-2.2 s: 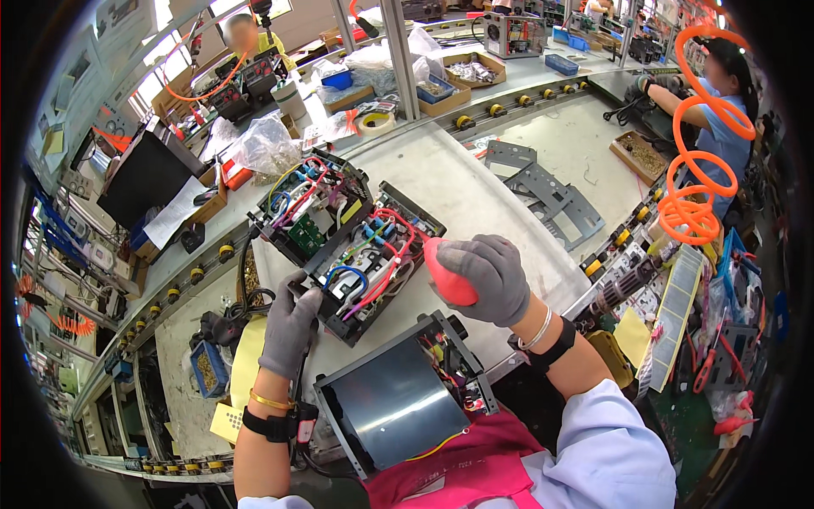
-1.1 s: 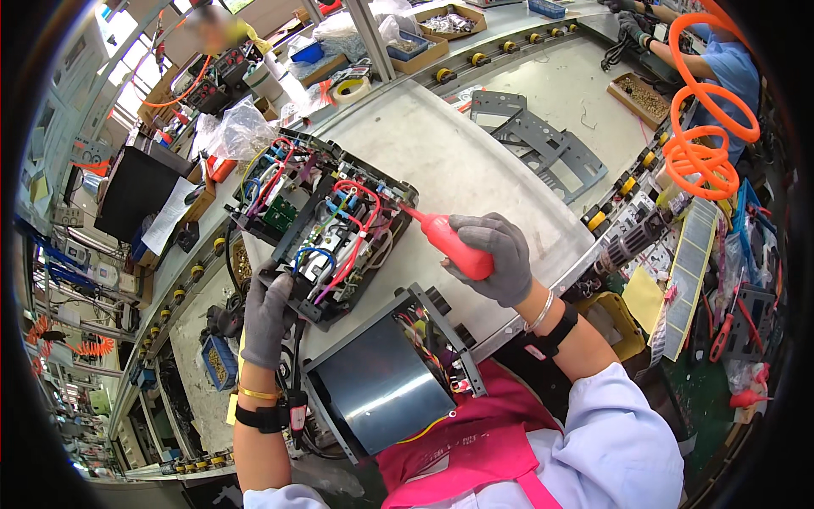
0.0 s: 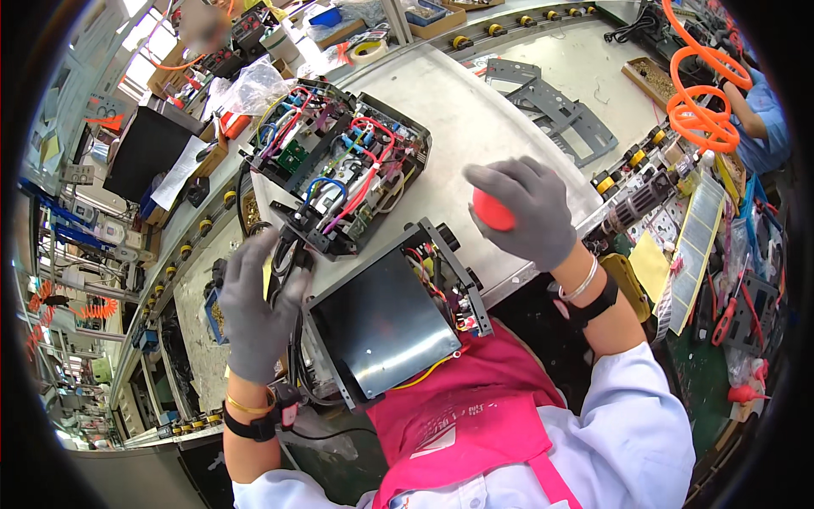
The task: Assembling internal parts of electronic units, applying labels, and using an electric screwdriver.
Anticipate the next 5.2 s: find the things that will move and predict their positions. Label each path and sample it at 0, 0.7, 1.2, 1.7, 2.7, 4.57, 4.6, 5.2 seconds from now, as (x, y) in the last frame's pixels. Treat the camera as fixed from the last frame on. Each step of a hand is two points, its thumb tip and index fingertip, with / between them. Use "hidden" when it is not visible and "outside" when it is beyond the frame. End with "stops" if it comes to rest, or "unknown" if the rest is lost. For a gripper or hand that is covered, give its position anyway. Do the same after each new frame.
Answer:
red squeeze bottle with nozzle: (492, 207) (482, 202) (540, 215) (500, 301) (563, 318) (428, 269) (429, 269) (473, 287)
black electronic unit with yellow wire: (394, 316) (394, 316) (394, 316) (392, 317) (369, 279) stops
left hand: (300, 269)/(268, 226) (312, 216)/(273, 174) (314, 276)/(263, 226) (372, 403)/(316, 354) (292, 320)/(307, 328) (299, 321)/(311, 317) stops
right hand: (481, 208)/(480, 171) (478, 218)/(496, 192) (523, 239)/(578, 193) (495, 322)/(517, 291) (552, 355)/(617, 311) (434, 281)/(429, 271) (433, 281)/(428, 270) (457, 300)/(487, 284)

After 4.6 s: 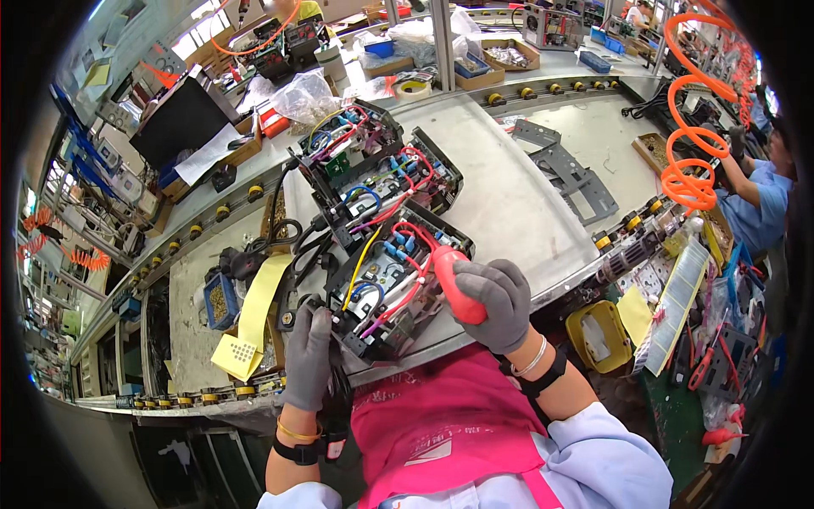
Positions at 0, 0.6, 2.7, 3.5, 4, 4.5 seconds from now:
red squeeze bottle with nozzle: (457, 280) (520, 287) (630, 302) (403, 315) (203, 402) (281, 445)
long yellow backing paper strip: (261, 296) (261, 296) (261, 296) (276, 276) (284, 317) (280, 325)
left hand: (321, 312)/(330, 310) (317, 309)/(329, 315) (338, 332)/(328, 309) (277, 298)/(261, 289) (249, 333)/(273, 317) (282, 365)/(288, 336)
right hand: (455, 294)/(460, 278) (476, 310)/(508, 293) (656, 309)/(647, 291) (505, 315)/(518, 247) (359, 398)/(368, 358) (397, 412)/(389, 426)

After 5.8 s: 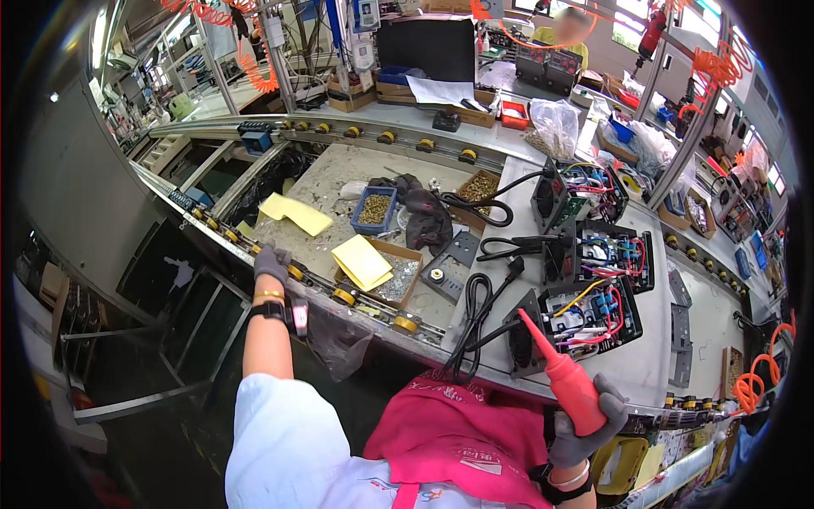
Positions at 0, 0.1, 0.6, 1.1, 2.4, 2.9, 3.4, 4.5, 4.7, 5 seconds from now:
red squeeze bottle with nozzle: (572, 388) (589, 390) outside outside outside stops
black electronic unit with yellow wire: (579, 321) (579, 321) (579, 321) (579, 321) (638, 372) (638, 348) (652, 345) (687, 318) stops
black electronic unit with blue and red wires: (598, 255) (598, 255) (598, 255) (598, 255) (598, 255) (592, 258) (619, 295) (612, 286) (611, 268) (611, 265)
black electronic unit with yellow wire: (579, 195) (579, 195) (579, 195) (579, 195) (579, 195) (579, 195) (579, 195) (571, 223) (568, 233) (560, 241)
left hand: (273, 243)/(274, 244) (282, 253)/(280, 252) (276, 259)/(281, 248) (395, 257)/(399, 246) (601, 431)/(597, 428) (540, 254)/(533, 245) (588, 369)/(583, 370) (540, 270)/(531, 279) (541, 304)/(528, 312) (532, 339)/(527, 329)
right hand: (549, 422)/(602, 398) (578, 416)/(622, 396) (672, 508)/(676, 505) outside (582, 433)/(607, 429) (610, 408)/(655, 399) (608, 398)/(661, 399) (621, 324)/(636, 288) (628, 298)/(641, 264) (635, 306)/(640, 272)

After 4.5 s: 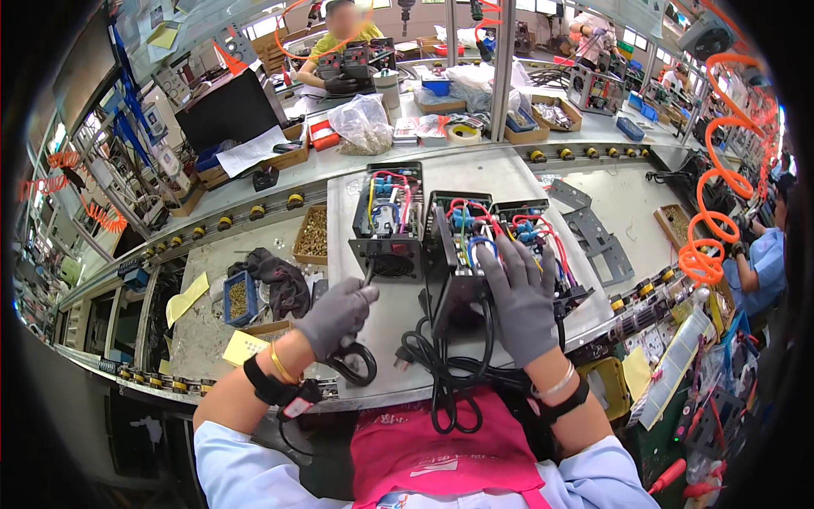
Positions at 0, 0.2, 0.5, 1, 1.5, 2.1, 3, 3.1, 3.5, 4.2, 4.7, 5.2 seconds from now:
black electronic unit with yellow wire: (541, 255) (541, 255) (541, 255) (528, 250) (528, 229) (525, 221) stops
black electronic unit with blue and red wires: (460, 261) (456, 240) (453, 238) (460, 240) (460, 240) (456, 235) (471, 242) (459, 241) stops
black electronic unit with yellow wire: (389, 223) (384, 238) (385, 247) (383, 250) (387, 251) (384, 252) (400, 248) (391, 251) stops
white barcode label strip: hidden hidden hidden hidden hidden hidden hidden hidden hidden hidden (578, 398) (376, 418)
left hand: (375, 289)/(375, 299) (388, 323)/(383, 335) (403, 356)/(400, 345) (412, 355)/(411, 342) (406, 370)/(397, 358) (447, 375)/(456, 371) (412, 325)/(417, 326) (408, 328)/(413, 327) (392, 391)/(384, 369) (406, 444)/(406, 426) (489, 442)/(487, 402) (385, 437)/(422, 441)
right hand: (493, 290)/(485, 250) (493, 258)/(485, 219) (506, 259)/(490, 226) (531, 307)/(537, 258) (500, 284)/(500, 280) (479, 270)/(469, 278) (521, 327)/(518, 327) (514, 321)/(511, 319) (619, 338)/(622, 327) (659, 372)/(665, 369) (600, 398)/(595, 380) (415, 389)/(386, 367)

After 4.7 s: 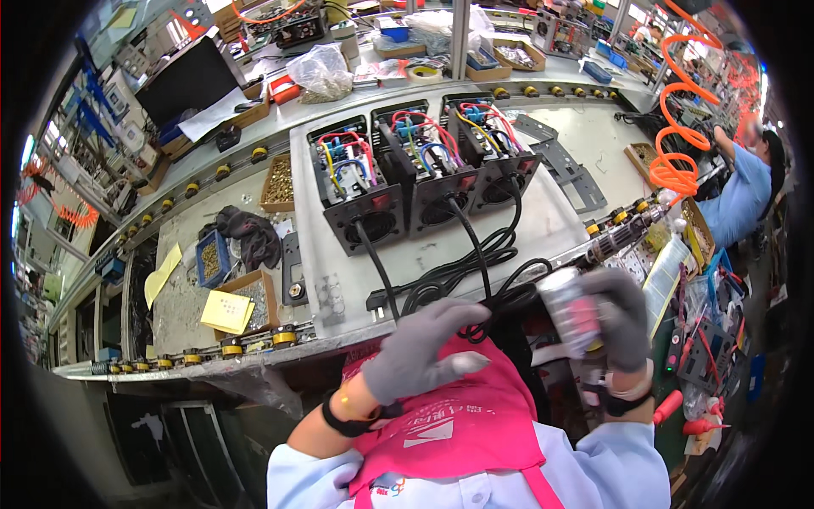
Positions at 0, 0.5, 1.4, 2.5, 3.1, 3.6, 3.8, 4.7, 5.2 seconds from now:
white barcode label strip: (568, 309) (358, 344) (331, 337) (307, 315) (310, 314) (267, 332) (240, 337) (246, 374) (254, 375)
left hand: (483, 360)/(474, 319) (370, 361)/(410, 365) (321, 340)/(304, 296) (337, 347)/(317, 320) (347, 339)/(328, 320) (276, 348)/(248, 323) (253, 359)/(218, 330) (283, 420)/(227, 384) (286, 421)/(236, 385)
right hand: (592, 308)/(584, 289) (395, 303)/(363, 290) (365, 322)/(365, 330) (342, 336)/(324, 311) (358, 333)/(349, 325) (360, 230)/(362, 224) (360, 229)/(364, 223) (348, 230)/(352, 225) (346, 228)/(350, 223)

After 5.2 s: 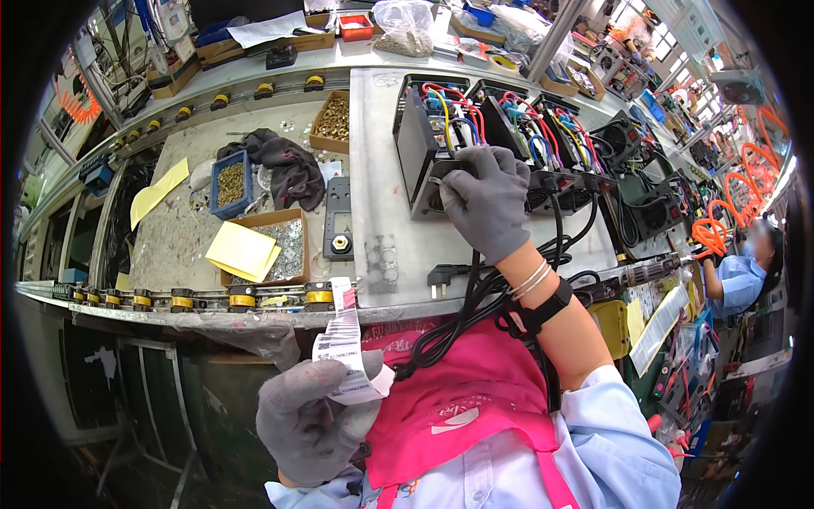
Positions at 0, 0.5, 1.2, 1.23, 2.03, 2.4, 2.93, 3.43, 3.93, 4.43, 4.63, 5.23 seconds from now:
white barcode label strip: (346, 350) (349, 350) (351, 357) (352, 357) (407, 321) (411, 311) (447, 305) (451, 306) (451, 309) (437, 306) (460, 301) (466, 308)
left hand: (388, 415)/(318, 365) (390, 415)/(329, 363) (390, 419)/(336, 368) (390, 419)/(337, 368) (458, 345)/(441, 299) (470, 323)/(456, 293) (474, 319)/(455, 279) (474, 328)/(462, 282) (472, 333)/(460, 287) (460, 324)/(443, 283) (473, 316)/(464, 279) (479, 317)/(464, 291)
right hand: (447, 187)/(453, 183) (447, 185)/(454, 184) (446, 183)/(453, 182) (446, 183)/(453, 183) (468, 334)/(463, 293) (493, 318)/(491, 306) (533, 204)/(541, 200) (525, 194)/(533, 192) (526, 189)/(533, 192) (533, 249)/(537, 234) (493, 308)/(493, 274) (500, 312)/(501, 299)

